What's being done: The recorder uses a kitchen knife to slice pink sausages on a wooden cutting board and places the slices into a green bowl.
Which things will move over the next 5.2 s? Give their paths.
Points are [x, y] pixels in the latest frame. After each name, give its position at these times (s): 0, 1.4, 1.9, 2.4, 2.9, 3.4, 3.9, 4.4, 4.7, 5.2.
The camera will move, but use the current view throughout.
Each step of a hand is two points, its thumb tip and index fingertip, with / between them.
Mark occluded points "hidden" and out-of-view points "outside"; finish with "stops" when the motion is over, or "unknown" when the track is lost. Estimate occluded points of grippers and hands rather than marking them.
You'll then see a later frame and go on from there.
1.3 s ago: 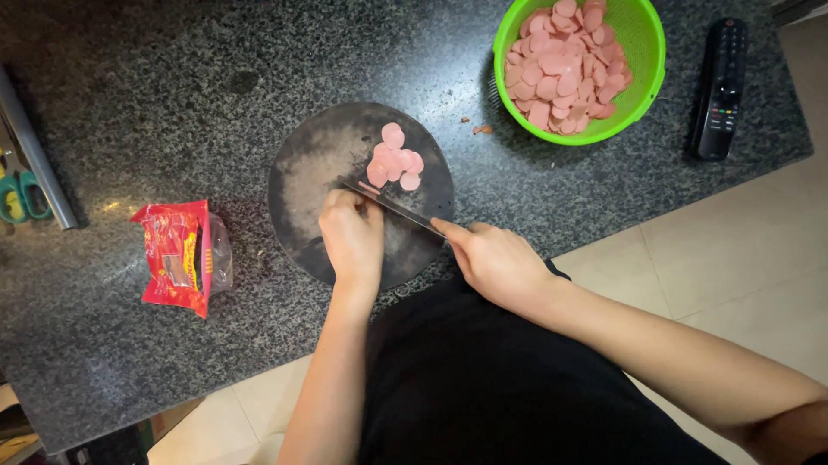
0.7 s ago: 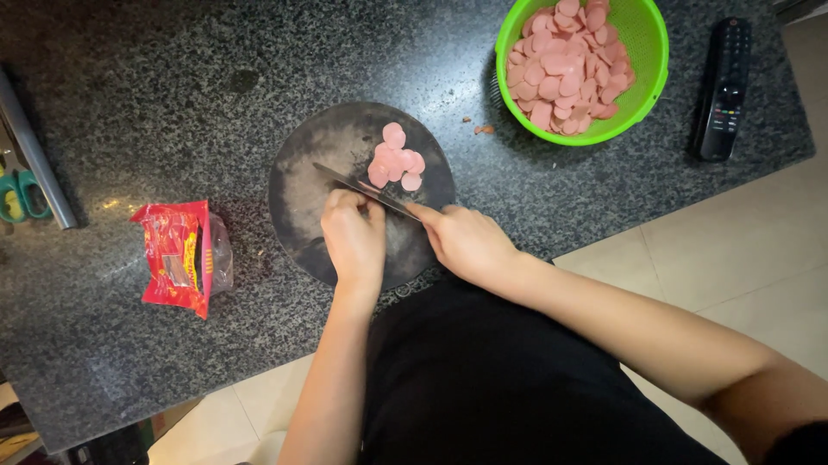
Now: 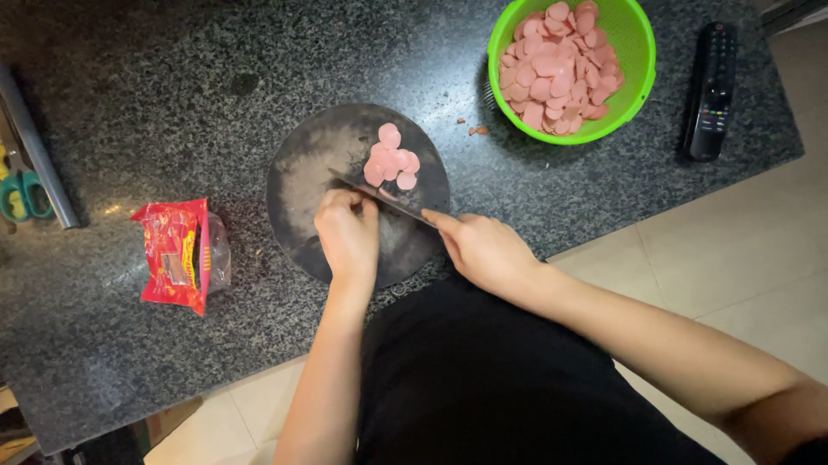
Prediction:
kitchen knife with wooden handle: [402, 209] [396, 203] [394, 207] [372, 190] [399, 206] [398, 204] [399, 198] [404, 206] stops
pink sausage end piece: [358, 205] [358, 201] [361, 199] [364, 196] [368, 189] [372, 183] [368, 177] [366, 178] [371, 170] [368, 170]
right hand: [441, 234]/[426, 213] [437, 232]/[421, 209] [432, 238]/[416, 215] [408, 220]/[391, 198] [434, 233]/[418, 211] [433, 231]/[420, 209] [433, 227]/[425, 210] [438, 230]/[426, 209] [438, 231]/[426, 213] [437, 238]/[422, 215]

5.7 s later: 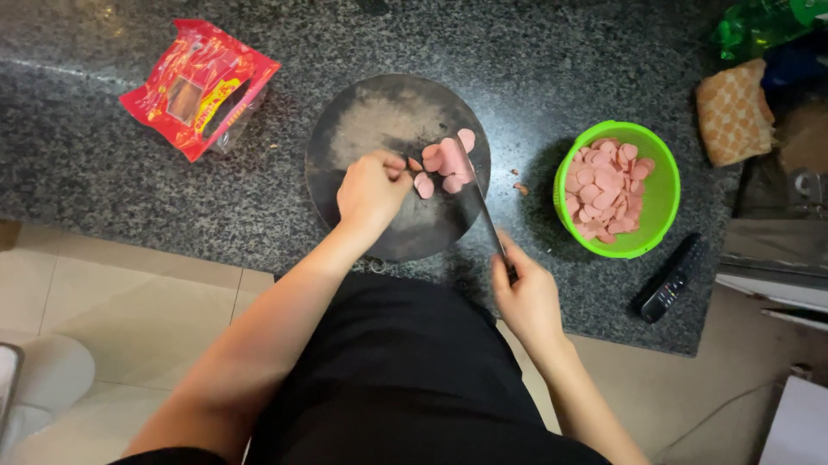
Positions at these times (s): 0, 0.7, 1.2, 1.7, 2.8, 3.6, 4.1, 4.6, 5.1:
kitchen knife with wooden handle: [481, 207] [500, 229] [466, 204] [555, 217] [663, 248] [612, 279] [514, 194] [465, 204] [462, 210]
small pile of pink sausage slices: [448, 160] [448, 160] [442, 151] [563, 144] hidden hidden hidden hidden hidden
left hand: [405, 179]/[400, 169] [432, 191]/[428, 187] [434, 165]/[435, 129] [558, 159]/[547, 148] [436, 138]/[439, 130] [611, 184]/[625, 152] [427, 147]/[423, 141] [425, 159]/[423, 157] [422, 155]/[422, 155]
right hand: [495, 258]/[498, 231] [510, 263]/[501, 262] [479, 233]/[468, 238] [560, 247]/[548, 246] [602, 276]/[645, 270] [590, 274]/[627, 266] [514, 241]/[509, 240] [476, 243]/[486, 204] [476, 247]/[484, 208]

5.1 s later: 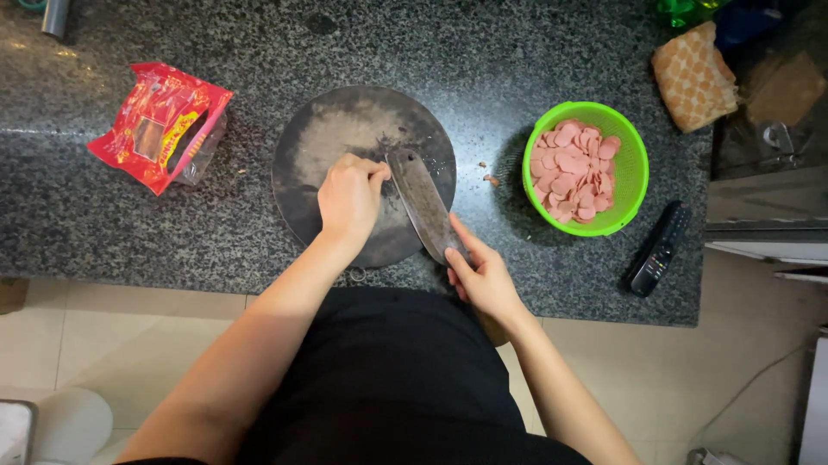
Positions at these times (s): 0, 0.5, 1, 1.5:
kitchen knife with wooden handle: [430, 221] [430, 219] [427, 223] [437, 238]
right hand: [447, 255]/[451, 216] [445, 251]/[448, 213] [443, 252]/[446, 215] [463, 274]/[460, 235]

